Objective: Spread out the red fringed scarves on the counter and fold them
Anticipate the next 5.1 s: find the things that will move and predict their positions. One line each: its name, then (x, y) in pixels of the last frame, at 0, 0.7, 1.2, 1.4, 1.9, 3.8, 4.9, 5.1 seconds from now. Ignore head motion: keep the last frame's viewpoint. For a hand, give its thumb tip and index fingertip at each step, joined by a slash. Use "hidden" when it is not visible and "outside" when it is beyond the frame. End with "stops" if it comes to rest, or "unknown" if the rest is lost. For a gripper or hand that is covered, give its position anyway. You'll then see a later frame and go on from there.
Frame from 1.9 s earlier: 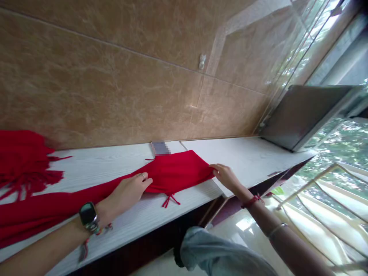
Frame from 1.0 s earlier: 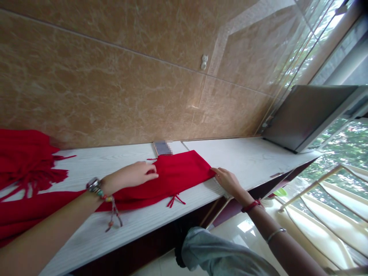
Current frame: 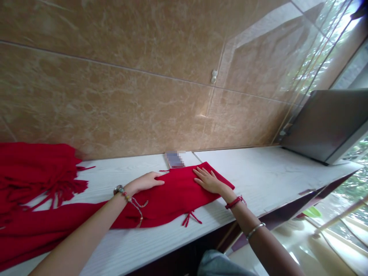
red fringed scarf: (147, 205) (135, 204) (123, 213) (128, 194) (140, 202) (140, 204) (137, 202) (137, 202)
left hand: (164, 182)/(165, 183) (105, 213)/(121, 197) (39, 240)/(66, 211) (10, 203)/(42, 190) (19, 220)/(53, 196) (61, 206)/(75, 192) (103, 221)/(102, 229) (103, 222)/(105, 228)
right hand: (195, 180)/(192, 170) (152, 186)/(145, 178) (137, 191)/(133, 195) (138, 172)/(137, 172) (144, 187)/(140, 179) (188, 182)/(184, 173) (200, 201)/(196, 200) (199, 199)/(199, 202)

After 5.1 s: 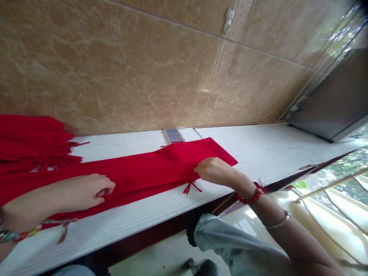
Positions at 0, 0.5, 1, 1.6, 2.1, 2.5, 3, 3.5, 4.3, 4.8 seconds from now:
red fringed scarf: (135, 176) (133, 177) (136, 176) (146, 173) (144, 174) (142, 172) (143, 172) (144, 172) (135, 174) (136, 174)
left hand: (102, 195)/(105, 200) (93, 194)/(97, 199) unknown
right hand: (199, 173)/(199, 176) (207, 167)/(206, 173) (204, 164)/(198, 161) (197, 160)/(192, 151) (182, 146)/(178, 143) (181, 143)/(178, 143) (182, 141)/(180, 141) (181, 142)/(179, 142) (198, 176)/(187, 169) (197, 169)/(189, 171)

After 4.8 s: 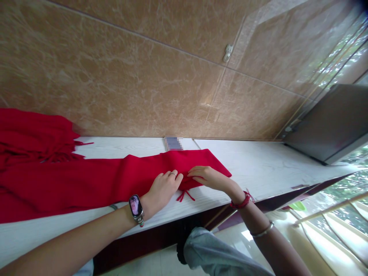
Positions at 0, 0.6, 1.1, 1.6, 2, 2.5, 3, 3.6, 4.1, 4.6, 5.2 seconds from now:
left hand: (173, 181)/(179, 179) (171, 173)/(175, 174) (178, 175)/(182, 174) (177, 184)/(182, 186) (175, 183)/(184, 187) (177, 188)/(186, 185) (183, 197)/(187, 188) (191, 209)/(186, 186) (188, 209)/(186, 186) (185, 209)/(186, 186) (184, 208)/(186, 185)
right hand: (192, 177)/(185, 179) (190, 178)/(190, 175) (198, 172)/(193, 170) (219, 176)/(214, 179) (220, 177)/(217, 181) (191, 164)/(187, 165) (181, 160)/(180, 162) (175, 153)/(173, 153) (174, 151)/(173, 150) (187, 163)/(181, 156) (197, 160)/(193, 154)

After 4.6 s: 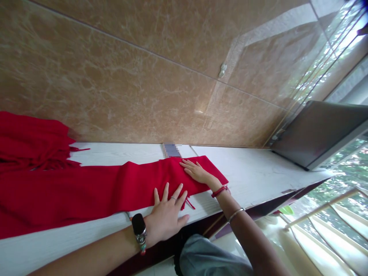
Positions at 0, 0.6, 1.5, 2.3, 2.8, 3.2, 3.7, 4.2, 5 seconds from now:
red fringed scarf: (135, 186) (136, 186) (136, 185) (123, 190) (118, 193) (125, 193) stops
left hand: (187, 216)/(187, 192) (186, 216)/(187, 192) (177, 222)/(175, 194) (68, 191)/(64, 175) (10, 182)/(18, 171) outside (10, 247)/(52, 197) (51, 207)/(56, 204) (6, 199)/(21, 198)
right hand: (186, 169)/(180, 163) (195, 167)/(192, 161) (186, 174)/(182, 165) (127, 188)/(125, 172) (124, 191)/(121, 175) (124, 193)/(120, 182) stops

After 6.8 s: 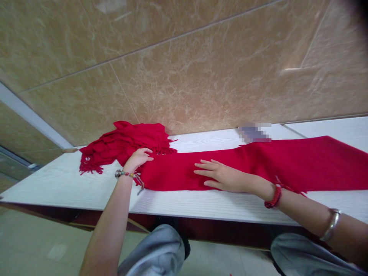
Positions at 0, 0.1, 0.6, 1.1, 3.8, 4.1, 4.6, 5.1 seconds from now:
left hand: (155, 159)/(154, 154) (155, 159)/(154, 154) (151, 153)/(149, 143) (155, 161)/(153, 159) unknown
right hand: (205, 184)/(193, 174) (203, 192)/(190, 183) (203, 197)/(190, 188) stops

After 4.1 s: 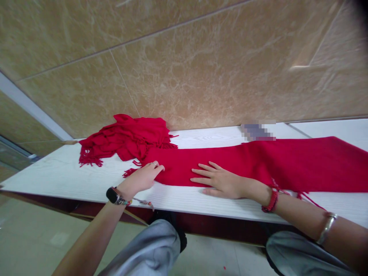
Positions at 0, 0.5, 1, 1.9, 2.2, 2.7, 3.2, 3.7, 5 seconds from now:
red fringed scarf: (210, 164) (209, 164) (207, 165) (217, 166) (217, 166) (221, 163) (223, 164) (221, 164) (224, 165)
left hand: (152, 177)/(165, 171) (145, 170)/(154, 165) (122, 172)/(121, 170) (181, 170)/(181, 160) (210, 172)/(212, 164) (253, 177)/(256, 176) (263, 189)/(268, 179) (273, 193)/(265, 174) (281, 185)/(282, 177)

